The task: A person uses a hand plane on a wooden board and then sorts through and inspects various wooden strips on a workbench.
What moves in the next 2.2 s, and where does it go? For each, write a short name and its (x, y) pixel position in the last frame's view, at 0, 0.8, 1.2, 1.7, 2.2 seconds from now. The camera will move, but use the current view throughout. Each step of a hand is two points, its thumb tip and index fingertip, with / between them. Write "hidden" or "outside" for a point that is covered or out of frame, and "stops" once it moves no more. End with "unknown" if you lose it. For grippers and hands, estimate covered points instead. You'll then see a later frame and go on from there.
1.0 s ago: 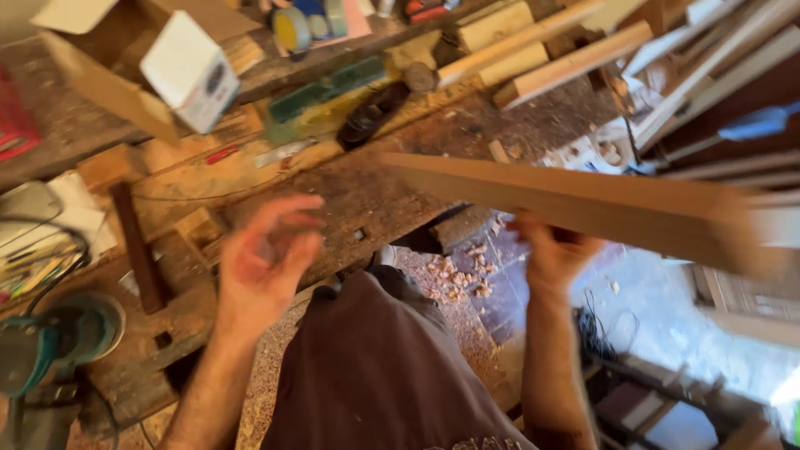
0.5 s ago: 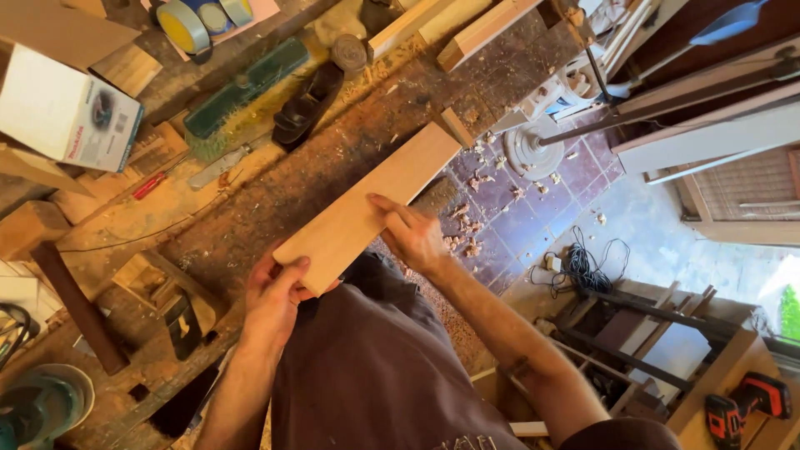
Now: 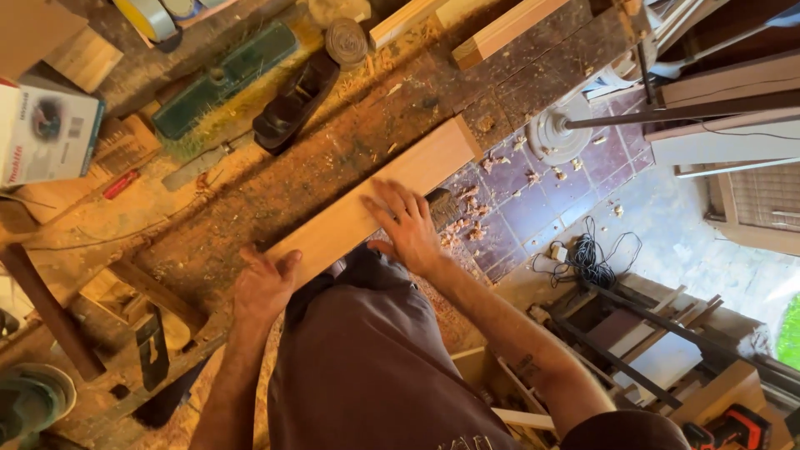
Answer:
wooden hand plane with black blade: (148, 312) (148, 312) (148, 312) (148, 312) (128, 340)
thick wooden strip: (512, 25) outside outside (385, 93) (385, 93)
left hand: (300, 257)/(248, 257) (288, 264)/(249, 246) (284, 263)/(247, 242) (219, 353)/(198, 371) (143, 346)/(89, 355)
right hand: (365, 246)/(363, 202) (528, 45)/(502, 0) (502, 28)/(485, 5) (417, 150)/(411, 118) (178, 252)/(166, 244)

